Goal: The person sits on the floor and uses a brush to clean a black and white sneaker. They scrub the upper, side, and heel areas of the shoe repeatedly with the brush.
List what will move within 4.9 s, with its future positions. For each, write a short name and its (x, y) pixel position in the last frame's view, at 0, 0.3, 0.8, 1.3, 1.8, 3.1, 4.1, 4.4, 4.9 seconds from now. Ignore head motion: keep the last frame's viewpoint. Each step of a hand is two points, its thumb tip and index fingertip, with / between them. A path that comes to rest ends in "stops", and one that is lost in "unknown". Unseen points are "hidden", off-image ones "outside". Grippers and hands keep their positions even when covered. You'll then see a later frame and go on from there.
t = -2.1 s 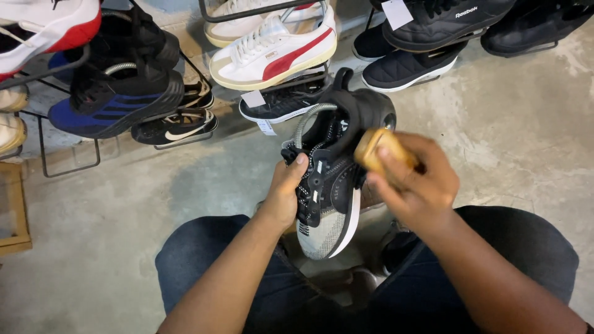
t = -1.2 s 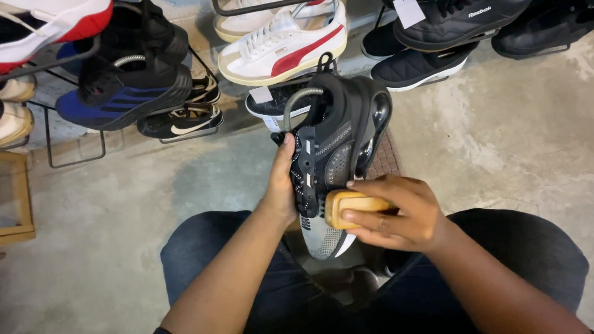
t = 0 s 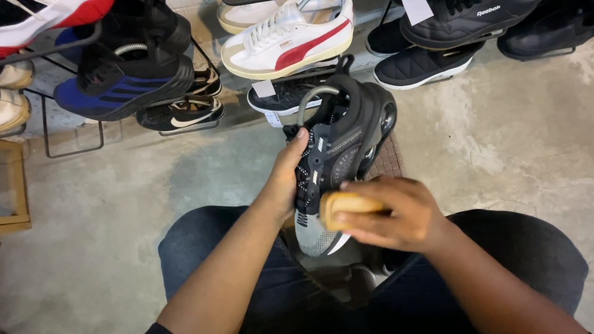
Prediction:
black and grey sneaker with white sole: (339, 158) (339, 160) (323, 152) (308, 138) (313, 139) (327, 151) (346, 155) (352, 150) (315, 139)
wooden shoe brush: (351, 210) (361, 181) (389, 150) (358, 185) (368, 168) (369, 186) (416, 136) (415, 137) (376, 172)
left hand: (312, 124)/(339, 134) (319, 129)/(341, 141) (283, 112)/(311, 115) (280, 108)/(295, 109) (289, 113)/(303, 116) (298, 129)/(315, 132) (314, 142)/(332, 143) (339, 146)/(330, 138) (322, 131)/(290, 118)
right hand: (345, 222)/(339, 218) (350, 194)/(352, 184) (397, 147)/(394, 115) (350, 200)/(348, 185) (363, 180)/(359, 164) (363, 202)/(365, 189) (384, 158)/(416, 113) (377, 157)/(425, 108) (369, 200)/(384, 158)

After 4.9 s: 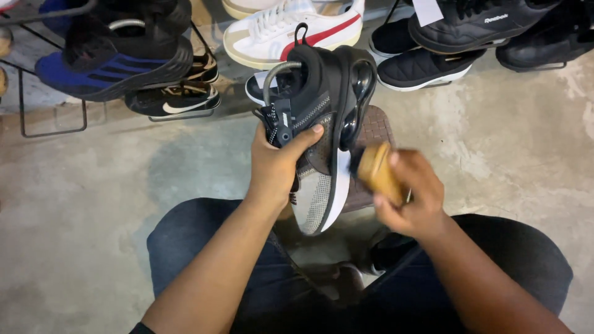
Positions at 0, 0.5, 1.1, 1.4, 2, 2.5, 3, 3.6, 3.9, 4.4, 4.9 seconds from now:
black and grey sneaker with white sole: (323, 135) (325, 135) (331, 140) (331, 140) (336, 132) (327, 129) (324, 128) (338, 136) (346, 129) (343, 127) (341, 138)
wooden shoe brush: (381, 173) (358, 190) (390, 151) (399, 146) (388, 155) (402, 147) (364, 171) (404, 149) (420, 153) (406, 162) (407, 154)
left hand: (333, 126)/(297, 111) (339, 138)/(307, 113) (339, 147)/(310, 116) (338, 146)/(311, 114) (338, 149)/(309, 113) (332, 146)/(296, 115) (333, 140)/(297, 113) (339, 152)/(311, 111) (334, 157)/(310, 112) (335, 157)/(311, 109) (336, 156)/(315, 112)
right hand: (371, 201)/(389, 159) (355, 203)/(351, 190) (384, 164)/(390, 145) (392, 157)/(394, 139) (389, 164)/(386, 159) (404, 164)/(426, 126) (366, 179)/(356, 178) (397, 163)/(399, 156) (406, 171)/(409, 168) (398, 174)/(401, 172) (415, 157)/(429, 141)

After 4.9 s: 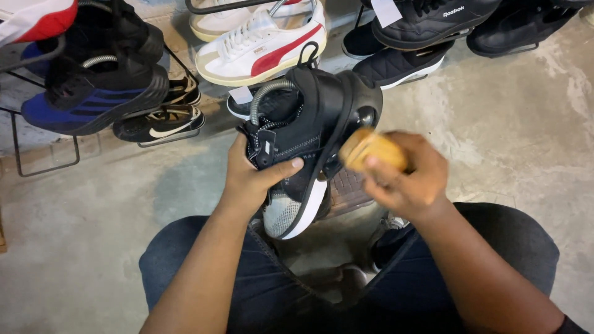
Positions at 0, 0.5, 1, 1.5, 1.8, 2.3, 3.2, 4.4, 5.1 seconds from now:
black and grey sneaker with white sole: (306, 144) (306, 149) (309, 149) (311, 154) (311, 153) (307, 152) (311, 153) (317, 168) (316, 158)
wooden shoe brush: (373, 152) (398, 127) (375, 146) (357, 147) (353, 149) (350, 146) (376, 134) (382, 144) (354, 161)
left hand: (303, 162)/(279, 123) (306, 162)/(283, 125) (313, 163)/(285, 130) (319, 160)/(290, 130) (321, 159)/(294, 129) (316, 156)/(286, 127) (322, 166)/(289, 134) (331, 179)/(306, 150) (308, 149)/(293, 131)
right hand: (382, 154)/(390, 137) (388, 141)/(398, 119) (374, 162)/(379, 143) (356, 157)/(345, 140) (349, 163)/(364, 119) (348, 162)/(348, 128) (367, 153)/(369, 126) (371, 160)/(378, 133) (347, 180)/(345, 157)

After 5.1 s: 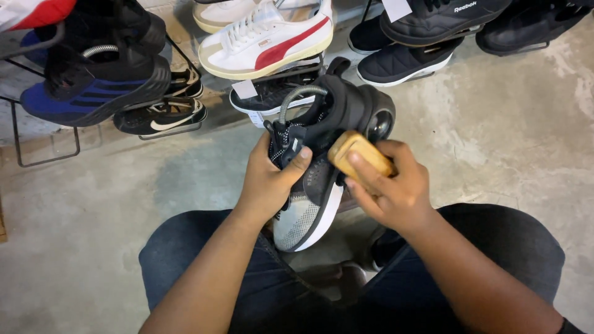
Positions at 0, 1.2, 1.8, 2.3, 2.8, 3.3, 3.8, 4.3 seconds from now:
black and grey sneaker with white sole: (322, 156) (330, 169) (322, 180) (320, 177) (321, 168) (326, 176) (328, 176) (328, 171)
wooden shoe brush: (360, 160) (369, 149) (356, 154) (356, 156) (371, 155) (377, 158) (400, 134) (426, 117)
left hand: (314, 146)/(298, 127) (309, 136)/(309, 133) (320, 135)/(323, 119) (307, 144)/(314, 114) (298, 140)/(311, 121) (312, 159)/(323, 130) (308, 157)/(320, 125) (289, 159)/(311, 149)
right hand: (353, 179)/(352, 156) (363, 160)/(382, 126) (349, 168)/(349, 140) (351, 172)/(351, 155) (364, 172)/(371, 147) (372, 175)/(374, 157) (389, 147)/(405, 118) (434, 120)/(453, 82)

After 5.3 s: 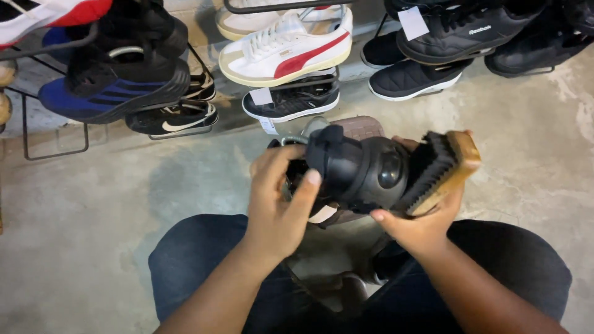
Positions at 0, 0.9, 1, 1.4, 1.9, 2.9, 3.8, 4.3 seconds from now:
black and grey sneaker with white sole: (339, 172) (308, 163) (299, 165) (259, 163) (265, 160) (304, 169) (316, 181) (308, 167)
wooden shoe brush: (442, 173) (390, 180) (373, 168) (331, 176) (329, 187) (358, 192) (361, 190) (357, 177)
left hand: (314, 172)/(314, 157) (270, 142)/(302, 144) (269, 141)/(296, 147) (275, 148)/(226, 192) (288, 158)/(227, 196) (313, 147)/(267, 152) (307, 165)/(325, 177) (297, 147)/(320, 160)
right hand: (374, 209)/(446, 137) (340, 212)/(415, 143) (364, 187)/(397, 137) (329, 190)/(326, 167) (323, 191)/(329, 168) (353, 213)/(353, 192) (355, 207)/(366, 168) (354, 198)/(362, 152)

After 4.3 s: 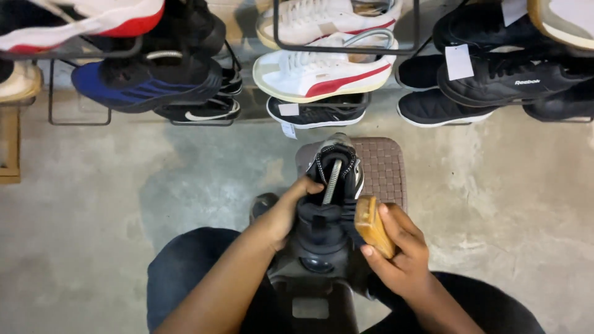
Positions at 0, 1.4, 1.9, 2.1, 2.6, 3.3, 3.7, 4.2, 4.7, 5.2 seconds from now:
black and grey sneaker with white sole: (327, 204) (319, 211) (321, 217) (323, 202) (308, 192) (326, 211) (331, 209) (318, 190) (312, 197) (310, 188)
wooden shoe brush: (373, 226) (366, 242) (381, 233) (371, 243) (372, 223) (381, 233) (386, 229) (368, 261) (366, 243) (370, 240)
left hand: (320, 184)/(339, 198) (326, 200)/(290, 177) (329, 209)/(302, 174) (339, 188)/(285, 163) (312, 180)/(262, 184) (318, 204)/(321, 184) (326, 206)/(308, 162) (313, 197)/(294, 152) (318, 184)/(277, 165) (299, 180)/(303, 171)
right hand: (366, 246)/(383, 205) (360, 255)/(373, 222) (376, 240)/(381, 211) (364, 257)/(375, 226) (369, 231)/(371, 209) (373, 249)/(382, 220) (384, 240)/(396, 208) (359, 277)/(373, 246) (361, 253)/(370, 225) (365, 244)/(379, 218)

